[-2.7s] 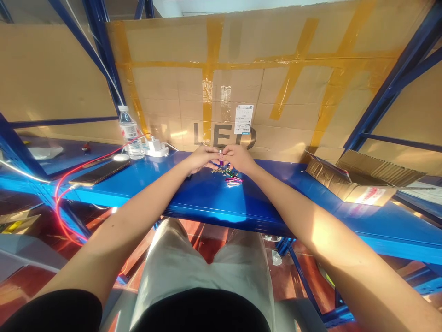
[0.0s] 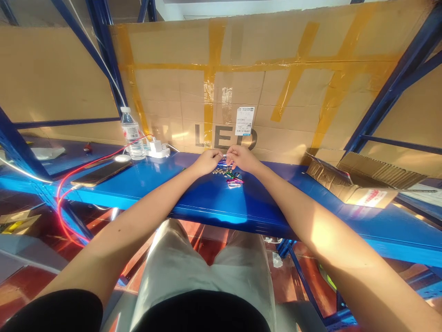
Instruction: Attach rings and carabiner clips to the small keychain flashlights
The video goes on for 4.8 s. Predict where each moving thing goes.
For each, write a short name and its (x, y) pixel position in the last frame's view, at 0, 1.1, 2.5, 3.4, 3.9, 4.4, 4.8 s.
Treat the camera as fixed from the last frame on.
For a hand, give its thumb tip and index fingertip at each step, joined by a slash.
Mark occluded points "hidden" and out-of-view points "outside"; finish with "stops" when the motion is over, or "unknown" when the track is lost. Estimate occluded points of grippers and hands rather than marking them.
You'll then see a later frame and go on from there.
purple keychain flashlight: (224, 156) (228, 160) (225, 157) (215, 152) (221, 164) (223, 160) (224, 158)
pink carabiner clip with end cap: (235, 182) (235, 182) (235, 182) (235, 182) (237, 179) (234, 161) (231, 158)
left hand: (222, 154)/(218, 162) (227, 157)/(229, 160) (225, 156)/(225, 158) (219, 152)/(218, 152) (222, 166)/(222, 166) (221, 160)/(224, 162) (223, 156)/(228, 159)
right hand: (227, 155)/(228, 157) (230, 160)/(236, 156) (227, 157)/(234, 155) (236, 165)/(234, 162) (238, 187)/(243, 181) (232, 164)/(236, 163) (229, 157)/(232, 157)

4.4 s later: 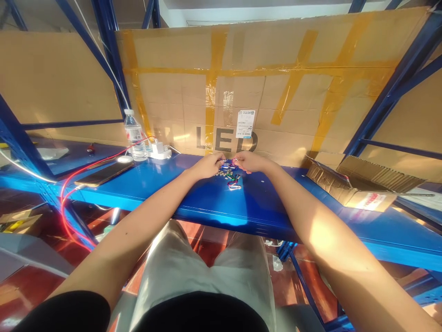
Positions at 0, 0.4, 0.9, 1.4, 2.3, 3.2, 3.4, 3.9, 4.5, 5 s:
purple keychain flashlight: (224, 162) (225, 160) (221, 155) (223, 153) (224, 157) (221, 156) (225, 158) (219, 161) stops
pink carabiner clip with end cap: (235, 163) (231, 160) (229, 156) (230, 155) (232, 158) (229, 162) hidden hidden hidden hidden
left hand: (222, 162)/(224, 164) (224, 159)/(229, 161) (226, 158)/(223, 155) (227, 156)/(221, 154) (223, 161)/(224, 161) (222, 161)/(230, 151) (223, 157)/(227, 145) (213, 133)/(227, 146) (207, 132)/(227, 144) (206, 136)/(227, 144)
right hand: (233, 166)/(237, 165) (230, 159)/(232, 159) (228, 157)/(229, 157) (231, 154)/(228, 157) (231, 154)/(232, 154) (223, 161)/(228, 164) (224, 164)/(229, 161) (216, 165)/(213, 163) stops

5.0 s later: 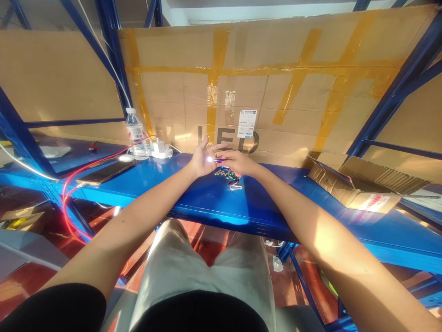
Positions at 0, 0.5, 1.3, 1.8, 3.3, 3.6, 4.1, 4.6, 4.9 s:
left hand: (207, 135)/(229, 144) (208, 136)/(229, 144) (207, 135)/(229, 144) (207, 135)/(230, 143) (208, 135)/(230, 144) (207, 134)/(230, 145) (207, 134)/(230, 145) (229, 156)/(227, 156) (221, 158)/(221, 158)
right hand: (219, 163)/(212, 162) (219, 164)/(212, 161) (220, 162)/(212, 160) (220, 163)/(212, 160) (222, 162)/(212, 160) (223, 161)/(212, 159) (221, 162)/(212, 160) (227, 160)/(227, 160) (231, 163)/(231, 159)

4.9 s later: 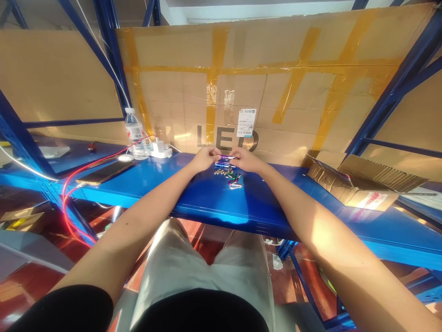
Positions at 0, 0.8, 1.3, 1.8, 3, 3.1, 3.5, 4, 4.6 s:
silver keychain flashlight: hidden hidden hidden (193, 174) hidden hidden hidden (225, 166) (229, 174)
silver carabiner clip with end cap: (235, 186) (235, 186) (235, 186) (235, 186) (236, 178) (233, 179) (226, 172) stops
left hand: (221, 157)/(220, 157) (219, 167)/(218, 168) (215, 162)/(213, 163) (189, 177)/(200, 170) (212, 160)/(212, 158) (214, 159)/(214, 156) (223, 154)/(224, 153) (221, 159)/(221, 156) (215, 167)/(217, 167)
right hand: (231, 162)/(230, 158) (233, 168)/(233, 171) (247, 166)/(244, 167) (241, 168)/(240, 170) (235, 193)/(239, 189) (235, 193)/(240, 191) (232, 176)/(238, 175) (234, 169)/(233, 171) (230, 176)/(230, 180)

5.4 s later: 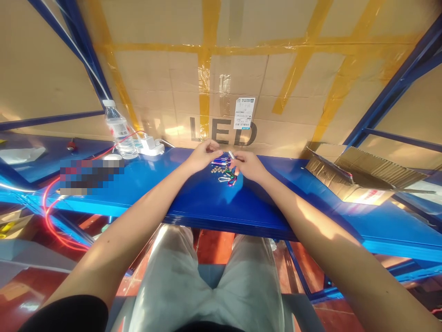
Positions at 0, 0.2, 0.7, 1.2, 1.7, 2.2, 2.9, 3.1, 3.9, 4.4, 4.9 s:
left hand: (222, 153)/(219, 150) (215, 174)/(212, 170) (215, 172)/(212, 171) (217, 170)/(213, 171) (208, 172)/(211, 170) (210, 172)/(212, 172) (207, 171)/(210, 175) (212, 171)/(214, 173) (211, 173)/(217, 173) (227, 163)/(231, 163) (228, 164)/(233, 164)

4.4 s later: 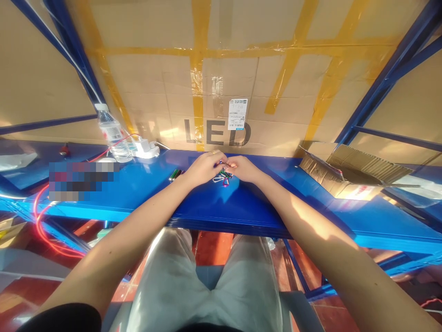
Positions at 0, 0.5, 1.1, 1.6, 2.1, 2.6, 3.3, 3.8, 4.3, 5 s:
left hand: (221, 164)/(226, 164) (223, 165)/(227, 164) (218, 169)/(222, 166) (217, 172)/(218, 170) (220, 168)/(217, 167) (217, 162)/(214, 165) (222, 163)/(226, 164) (224, 164)/(227, 163) (199, 163)/(204, 164) (199, 174)/(201, 170)
right hand: (224, 169)/(228, 171) (225, 168)/(225, 169) (227, 168)/(223, 166) (225, 163)/(226, 163) (227, 163)/(228, 160) (224, 163)/(226, 162) (225, 167)/(226, 162) (227, 167)/(227, 161) (227, 165)/(224, 155) (223, 176)/(219, 172)

